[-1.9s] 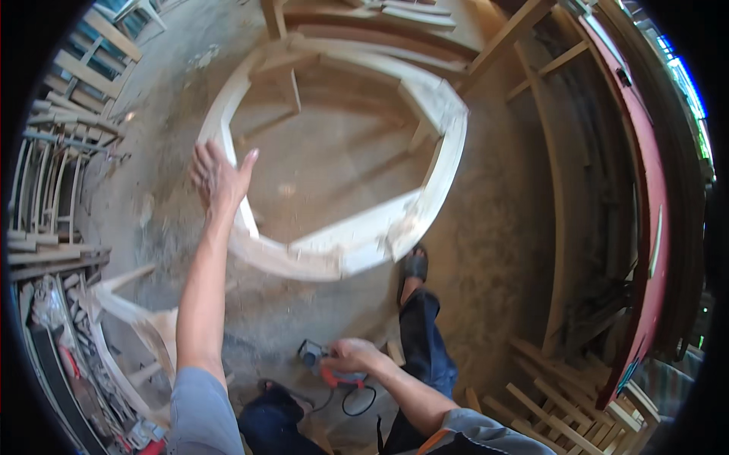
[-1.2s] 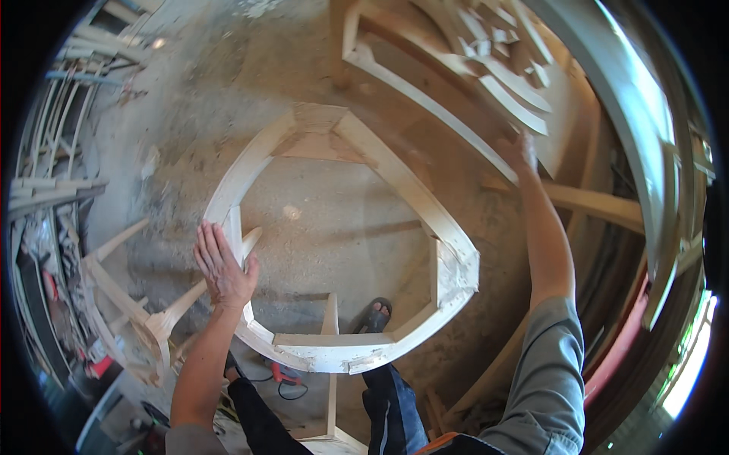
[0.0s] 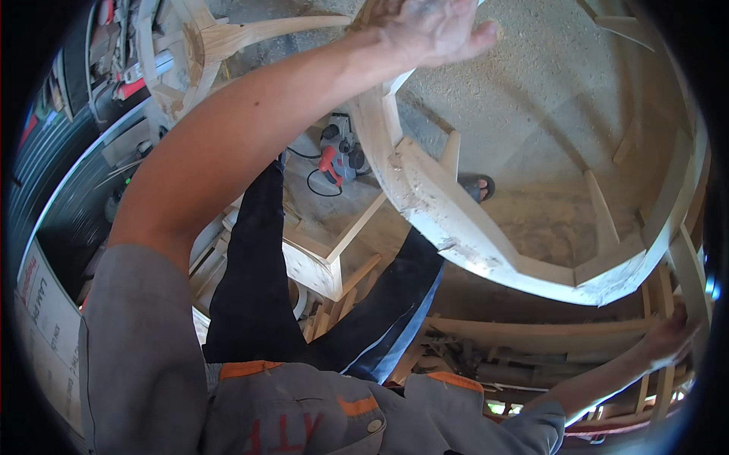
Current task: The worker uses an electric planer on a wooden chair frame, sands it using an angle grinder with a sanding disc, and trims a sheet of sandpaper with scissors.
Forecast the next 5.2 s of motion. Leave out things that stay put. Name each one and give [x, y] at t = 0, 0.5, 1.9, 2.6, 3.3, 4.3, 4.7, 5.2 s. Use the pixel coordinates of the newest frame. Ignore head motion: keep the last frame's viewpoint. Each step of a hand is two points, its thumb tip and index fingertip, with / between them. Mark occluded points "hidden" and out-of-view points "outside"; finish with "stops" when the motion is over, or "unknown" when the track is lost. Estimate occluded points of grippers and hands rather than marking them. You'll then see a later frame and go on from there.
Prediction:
pale wooden chair frame: [535, 136] [523, 176] [557, 142] stops
red and grey electric planer: [339, 154] [339, 154] [362, 182] [430, 200] [420, 207] stops
short curved wood piece: [690, 279] [393, 261] [425, 172] stops
left hand: [490, 21]/outside [410, 26]/outside [302, 156]/[302, 149] [295, 161]/[296, 146] [224, 184]/[213, 170] [223, 242]/[215, 224] [227, 247]/[218, 239] [236, 236]/[230, 228]
right hand: [684, 309]/[691, 304] [395, 279]/[402, 284] [364, 191]/[360, 196] [446, 211]/[449, 216] [335, 281]/[346, 287] [226, 203]/[225, 197] [215, 202]/[216, 195] [215, 209]/[216, 205]

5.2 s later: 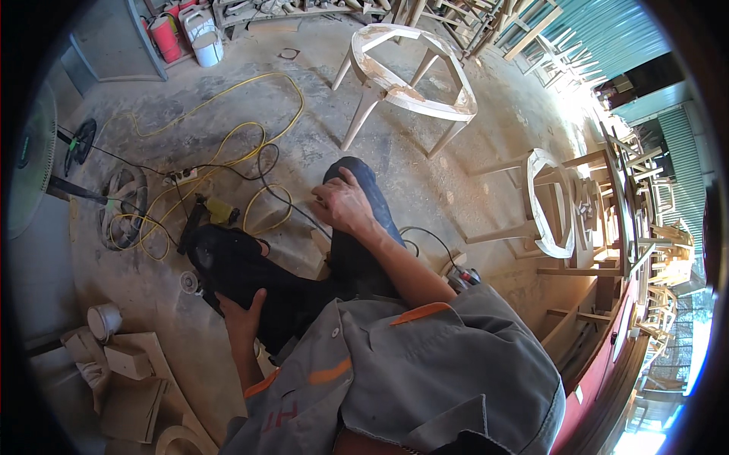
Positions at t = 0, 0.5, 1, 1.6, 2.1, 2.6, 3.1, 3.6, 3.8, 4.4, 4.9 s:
black plug on black cord: [189, 173] [189, 173] [189, 173] [178, 181] [181, 174] [234, 171] [259, 231] [288, 287] stops
orange plug on yellow cord: hidden [222, 281] [222, 281] [222, 281] [222, 281] [222, 281] [222, 281] [212, 267] [201, 210] [175, 179] [184, 161]
left hand: [263, 291]/[218, 287] [177, 235]/[164, 241] [212, 199]/[216, 202] [161, 185]/[176, 182] [164, 174]/[179, 179] [180, 179]/[190, 185] [227, 270]/[224, 272] [217, 265]/[211, 270] [208, 223]/[197, 220] [232, 239]/[230, 239] [222, 224]/[221, 226]
right hand: [317, 205]/[323, 201] [288, 175]/[293, 168] [195, 171]/[197, 164] [175, 182]/[181, 180] [178, 174]/[182, 173] [231, 163]/[232, 172] [287, 247]/[285, 246] [232, 229]/[234, 230] [203, 220]/[207, 227] [177, 180]/[189, 186] [185, 163]/[192, 157]

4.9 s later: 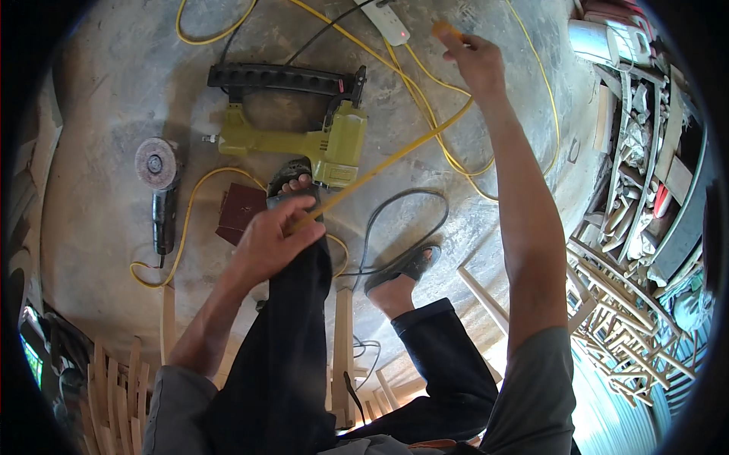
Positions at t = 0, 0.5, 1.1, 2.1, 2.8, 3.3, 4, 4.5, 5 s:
wooden chair frame with brown filler patches: [575, 307] [575, 307] [575, 307] [575, 307] [575, 307] [575, 307] [575, 307] [575, 307] [534, 317]
angle grinder with sanding disc: [160, 191] [160, 191] [162, 189] [169, 182] [128, 208] hidden outside [407, 437] [401, 435]
orange plug on yellow cord: [445, 31] [408, 24] [403, 25] [393, 23] stops
left hand: [317, 231]/[309, 200] [202, 230]/[191, 217] [181, 214]/[156, 211] [184, 212]/[160, 209] [144, 243]/[137, 227] unknown
right hand: [440, 34]/[450, 44] [409, 27]/[416, 17] [408, 29]/[412, 20] [413, 64]/[423, 37] [368, 429]/[369, 425] [352, 431]/[348, 424] outside [414, 436]/[414, 430] [406, 432]/[408, 425]

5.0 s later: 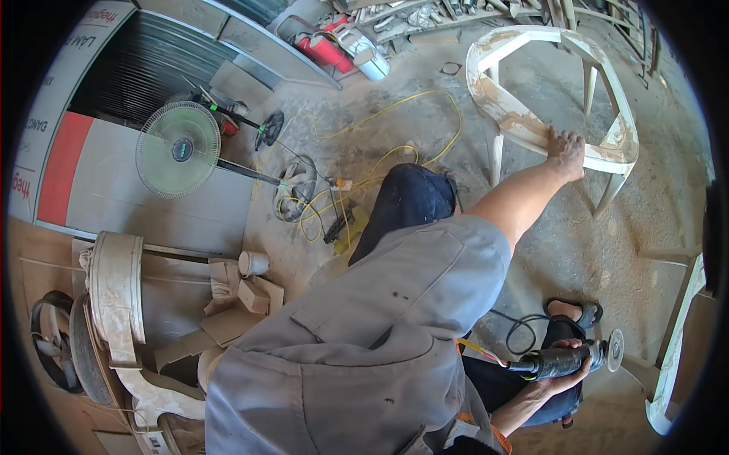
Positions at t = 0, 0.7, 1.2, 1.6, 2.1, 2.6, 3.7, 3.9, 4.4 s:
wooden chair frame with brown filler patches: [552, 102] [565, 143] [530, 145] [522, 156] [522, 156] [533, 145] [531, 147] [533, 145] [526, 141]
angle grinder with sanding disc: [567, 359] [563, 331] [568, 322] [530, 332] [508, 320] [517, 309] [494, 292] stops
left hand: [581, 177]/[575, 137] [525, 211]/[532, 186] [471, 215]/[477, 177] [472, 366]/[497, 326] [454, 348]/[477, 311] [474, 220]/[483, 182] [510, 178]/[488, 179] stops
right hand: [591, 357]/[583, 342] [585, 325]/[571, 314] [595, 319]/[576, 306] [558, 320]/[540, 309] [539, 305]/[523, 298] [541, 298]/[529, 292] [504, 278]/[500, 280] stops

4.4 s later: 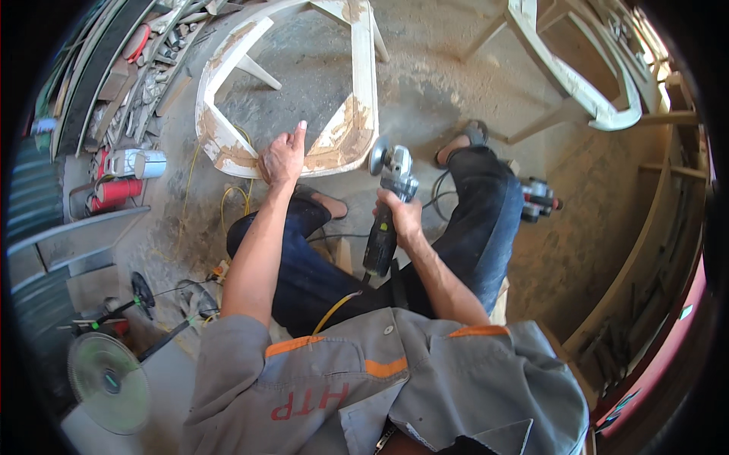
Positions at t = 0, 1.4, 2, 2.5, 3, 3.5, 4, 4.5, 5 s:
angle grinder with sanding disc: [390, 210] [436, 189] [482, 195] [498, 217] [500, 220] [476, 215] [435, 200] [406, 193] [392, 200]
left hand: [304, 125]/[293, 144] [412, 242]/[413, 250] [467, 282]/[439, 221] unknown
right hand: [381, 191]/[383, 194] [444, 171]/[425, 174] [511, 171]/[482, 160] [528, 210]/[499, 202] [536, 210]/[511, 199] [510, 190]/[472, 192] [462, 172]/[417, 188] [418, 196]/[394, 205] [387, 200]/[390, 201]

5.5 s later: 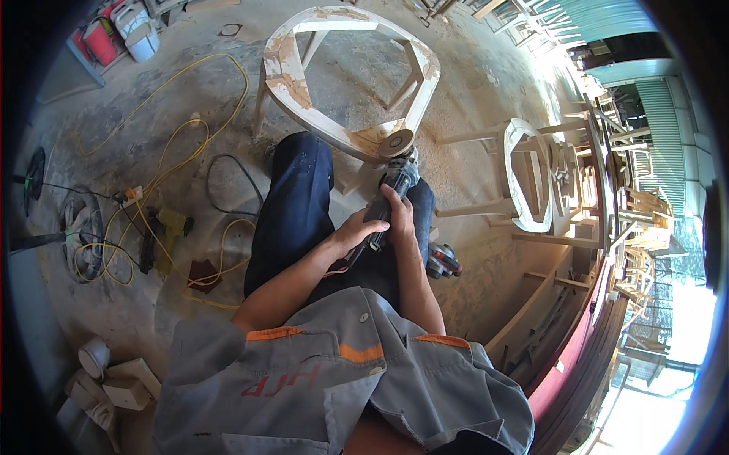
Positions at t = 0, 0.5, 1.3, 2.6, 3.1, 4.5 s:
angle grinder with sanding disc: [391, 189] [390, 191] [381, 177] [375, 161] [382, 162] [380, 174]
left hand: [386, 223]/[387, 216] [388, 224]/[389, 218] [380, 230]/[362, 199] [370, 222]/[348, 178] [389, 165]/[363, 126] [396, 170]/[384, 138]
right hand: [387, 186]/[383, 192] [387, 186]/[382, 192] [378, 184]/[368, 186] [365, 188]/[369, 165] [375, 181]/[375, 166] [413, 138]/[404, 154]

